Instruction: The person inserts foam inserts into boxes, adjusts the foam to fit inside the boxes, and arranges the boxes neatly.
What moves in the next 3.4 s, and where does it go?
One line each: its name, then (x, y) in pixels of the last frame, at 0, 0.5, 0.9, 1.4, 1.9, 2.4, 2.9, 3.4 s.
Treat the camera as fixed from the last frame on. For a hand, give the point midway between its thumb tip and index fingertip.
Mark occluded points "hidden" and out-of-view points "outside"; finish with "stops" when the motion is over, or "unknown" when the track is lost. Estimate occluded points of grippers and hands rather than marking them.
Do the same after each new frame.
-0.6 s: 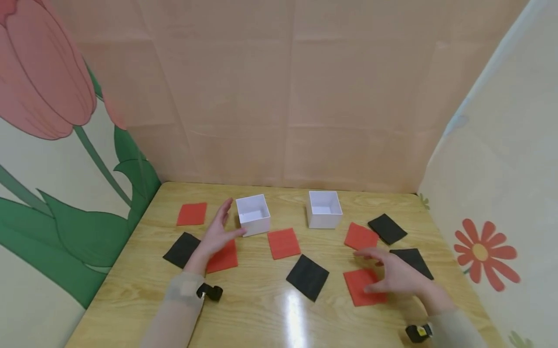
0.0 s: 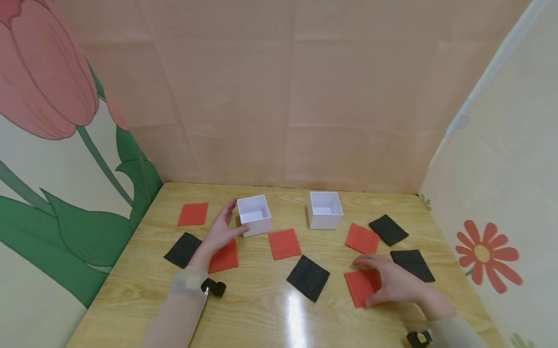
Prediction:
red square foam insert: (363, 288) (363, 288) (363, 289) (363, 289) (362, 286) (360, 281) (351, 272) (336, 255)
right hand: (368, 283) (369, 289) (369, 290) (369, 289) (369, 288) (368, 284) (359, 273) (341, 257)

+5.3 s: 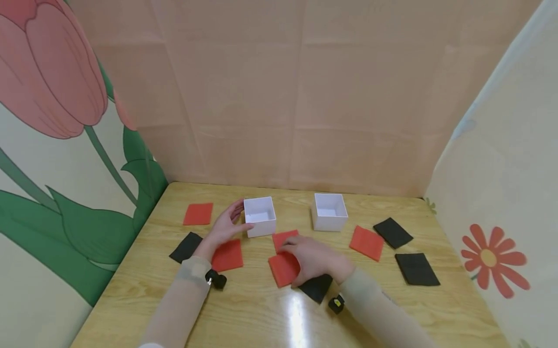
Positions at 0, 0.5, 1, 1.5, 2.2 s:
red square foam insert: (284, 269) (283, 269) (280, 239) (263, 212) (257, 211)
right hand: (293, 269) (292, 268) (287, 242) (271, 214) (266, 212)

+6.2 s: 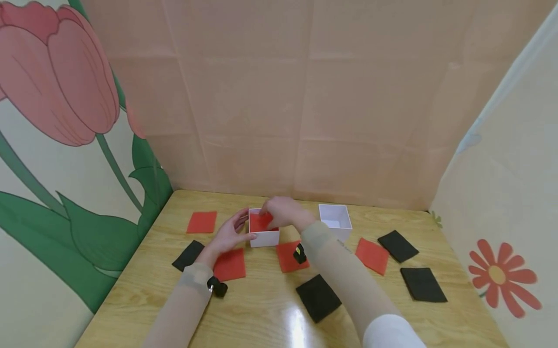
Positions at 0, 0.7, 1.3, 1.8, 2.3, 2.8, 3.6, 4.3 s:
right hand: (273, 223) (277, 225) (265, 225) (266, 230) (263, 225) (277, 220) (345, 256) (379, 254)

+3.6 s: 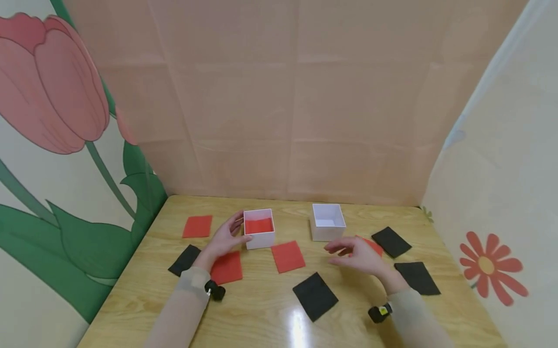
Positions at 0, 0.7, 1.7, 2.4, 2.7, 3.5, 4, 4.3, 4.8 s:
red square foam insert: (373, 247) (365, 251) (363, 255) (363, 247) (357, 241) (304, 236) (279, 230) (268, 223) (259, 220)
right hand: (338, 254) (372, 251) (369, 255) (367, 248) (362, 243) (308, 238) (283, 230) (274, 224) (265, 221)

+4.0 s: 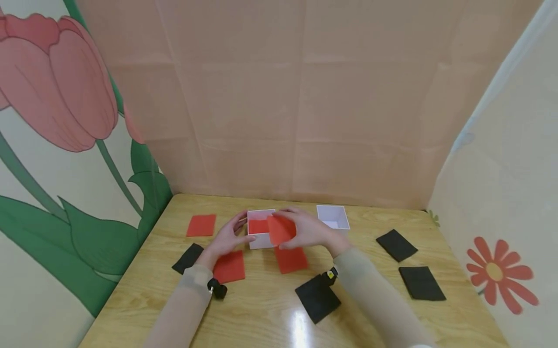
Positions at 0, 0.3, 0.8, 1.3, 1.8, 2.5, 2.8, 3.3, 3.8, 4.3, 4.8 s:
red square foam insert: (282, 230) (271, 223) (262, 220) stops
right hand: (286, 231) (277, 225) (269, 221) (267, 221) (266, 222) (266, 224) (266, 223) (275, 220) (274, 220) (280, 218) (279, 220)

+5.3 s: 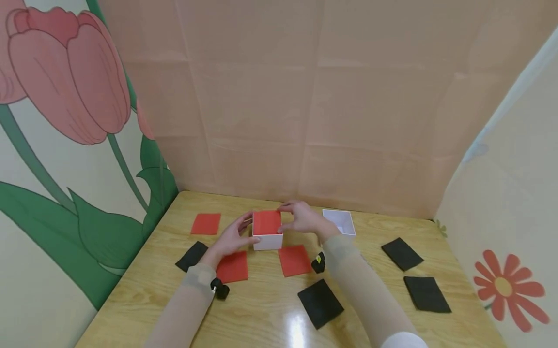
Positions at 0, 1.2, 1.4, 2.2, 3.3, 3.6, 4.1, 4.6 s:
right hand: (287, 221) (286, 224) (280, 222) (272, 226) (267, 231) (269, 231) (269, 231) (267, 226)

